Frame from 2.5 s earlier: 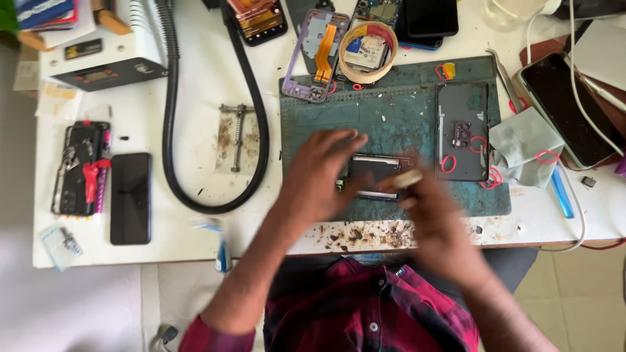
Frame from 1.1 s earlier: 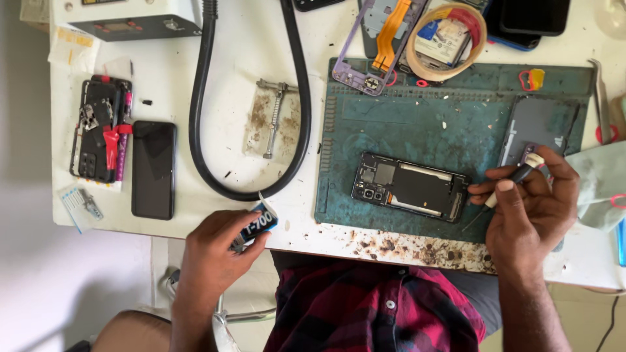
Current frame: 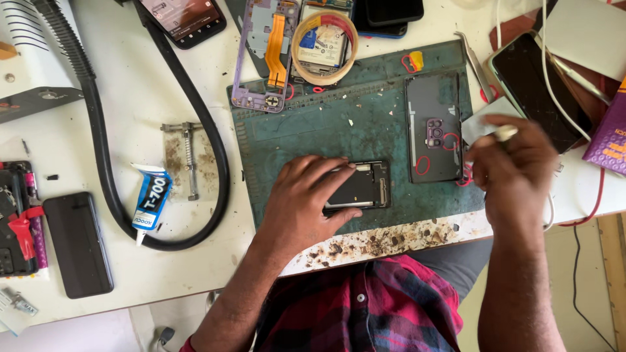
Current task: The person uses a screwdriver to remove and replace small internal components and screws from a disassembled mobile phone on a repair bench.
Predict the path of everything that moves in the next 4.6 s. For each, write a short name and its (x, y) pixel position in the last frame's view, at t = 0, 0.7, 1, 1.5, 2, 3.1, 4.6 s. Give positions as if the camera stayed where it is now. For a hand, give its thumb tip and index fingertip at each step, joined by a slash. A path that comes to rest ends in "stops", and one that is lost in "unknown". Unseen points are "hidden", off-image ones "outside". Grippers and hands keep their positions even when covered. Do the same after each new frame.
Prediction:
black and cream precision screwdriver: (495, 138) (422, 138) (426, 171) (421, 192) (469, 170) (454, 190) (427, 158)
left hand: (358, 217)/(351, 168) (354, 219)/(347, 170) (372, 189)/(371, 174) (370, 190)/(380, 188) (360, 190)/(363, 191) (362, 191)/(369, 189) (370, 183)/(373, 172)
right hand: (481, 141)/(484, 124) (422, 141)/(433, 129) (398, 175)/(394, 174) (388, 190)/(389, 185) (473, 167)/(551, 155) (443, 183)/(517, 184) (418, 162)/(466, 149)

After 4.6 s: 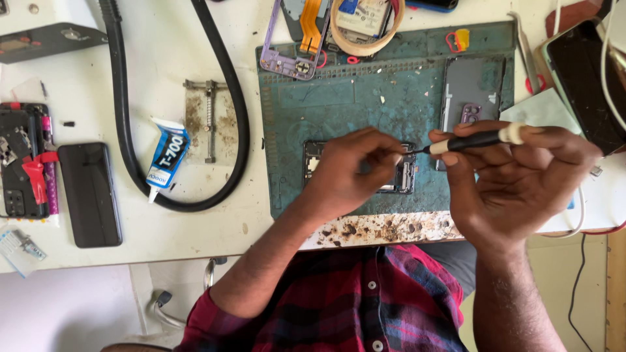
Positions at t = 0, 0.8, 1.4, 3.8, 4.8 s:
black and cream precision screwdriver: (469, 142) (495, 166) (498, 168) (437, 140) (436, 141)
left hand: (395, 164)/(400, 154) (397, 159)/(410, 162) (404, 162)/(414, 162) unknown
right hand: (456, 146)/(519, 134) (479, 168)/(570, 166) (482, 172)/(565, 179) (419, 148)/(463, 135) (432, 145)/(461, 132)

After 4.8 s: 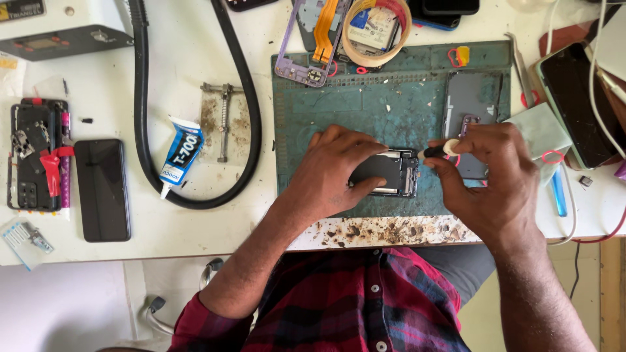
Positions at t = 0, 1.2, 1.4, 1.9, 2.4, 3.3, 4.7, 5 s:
black and cream precision screwdriver: (438, 151) (441, 160) (446, 159) (446, 159) (448, 158) (447, 157) (469, 112) (447, 90)
left hand: (379, 186)/(383, 150) outside (290, 21)/outside (289, 27)/(265, 2) (292, 26)/outside (296, 33)/(273, 6) (369, 202)/(378, 149) (368, 201)/(377, 147)
right hand: (435, 154)/(462, 141) (424, 161)/(468, 157) (429, 162)/(475, 158) (430, 163)/(476, 159) (431, 162)/(477, 158) (434, 166)/(477, 158) (451, 109)/(455, 97) (438, 93)/(437, 85)

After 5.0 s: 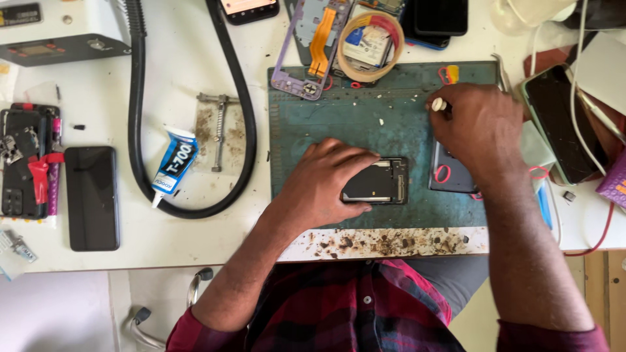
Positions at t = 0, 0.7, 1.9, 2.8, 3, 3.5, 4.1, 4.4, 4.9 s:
black and cream precision screwdriver: (440, 106) (432, 175) (476, 187) (470, 183) (455, 167) (434, 174) (422, 182) (419, 176) (414, 182)
left hand: (365, 210)/(375, 158) (399, 176)/(405, 169) (385, 191)/(396, 184) (393, 191)/(401, 186) (397, 185)/(400, 176) (385, 191)/(395, 180) (386, 191)/(393, 180) (389, 197)/(393, 171) (387, 209)/(389, 154)
right hand: (432, 108)/(431, 101) (408, 166)/(411, 157) (481, 183)/(539, 195) (460, 180)/(536, 173) (444, 176)/(501, 163) (422, 179)/(460, 169) (407, 185)/(441, 184) (407, 183)/(443, 173) (403, 183)/(433, 178)

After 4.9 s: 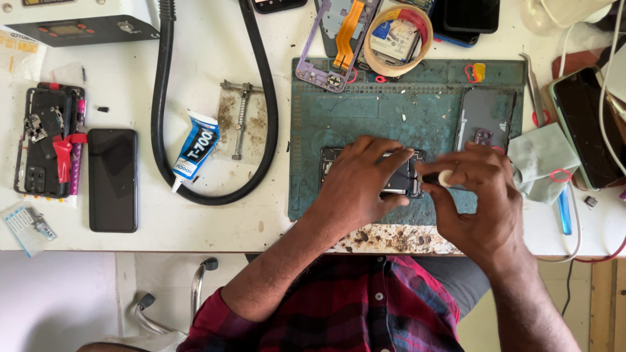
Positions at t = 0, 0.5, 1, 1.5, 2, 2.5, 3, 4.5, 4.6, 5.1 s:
black and cream precision screwdriver: (435, 178) (435, 176) (437, 176) (443, 173) (445, 174) (561, 146) (503, 160) (478, 135) (484, 141) (487, 163)
left hand: (403, 205)/(408, 149) (405, 205)/(409, 149) (405, 205)/(408, 150) (404, 206)/(407, 150) (406, 203)/(411, 170) (404, 197)/(411, 186) (403, 202)/(410, 185) (407, 191)/(403, 146) (414, 184)/(410, 140) (412, 182)/(420, 135)
right hand: (423, 179)/(457, 174) (423, 179)/(453, 174) (429, 182)/(456, 178) (432, 176)/(465, 171) (427, 176)/(467, 170) (549, 164)/(585, 135) (487, 156)/(494, 151) (475, 141)/(488, 131) (478, 146)/(492, 134) (476, 167)/(485, 152)

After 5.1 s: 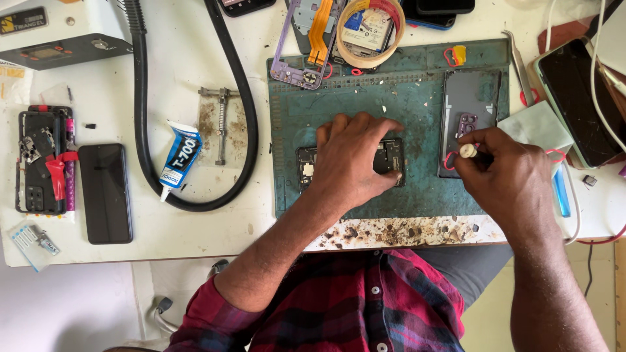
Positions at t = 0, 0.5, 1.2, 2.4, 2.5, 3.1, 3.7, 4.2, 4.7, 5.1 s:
black and cream precision screwdriver: (471, 153) (463, 177) (445, 183) (474, 175) (472, 174) (430, 177) (426, 193) (428, 187) stops
left hand: (395, 178)/(398, 130) (421, 169)/(426, 159) (401, 165)/(404, 155) (395, 165)/(405, 164) (398, 167)/(406, 167) (397, 198)/(401, 180) (395, 193)/(401, 181) (397, 181)/(394, 177) stops
right hand: (460, 158)/(468, 142) (440, 161)/(442, 158) (417, 180)/(415, 160) (443, 162)/(519, 179) (440, 163)/(524, 179) (421, 185)/(454, 173) (407, 191)/(444, 195) (425, 192)/(454, 189) (419, 191)/(454, 183) (418, 192)/(452, 188)

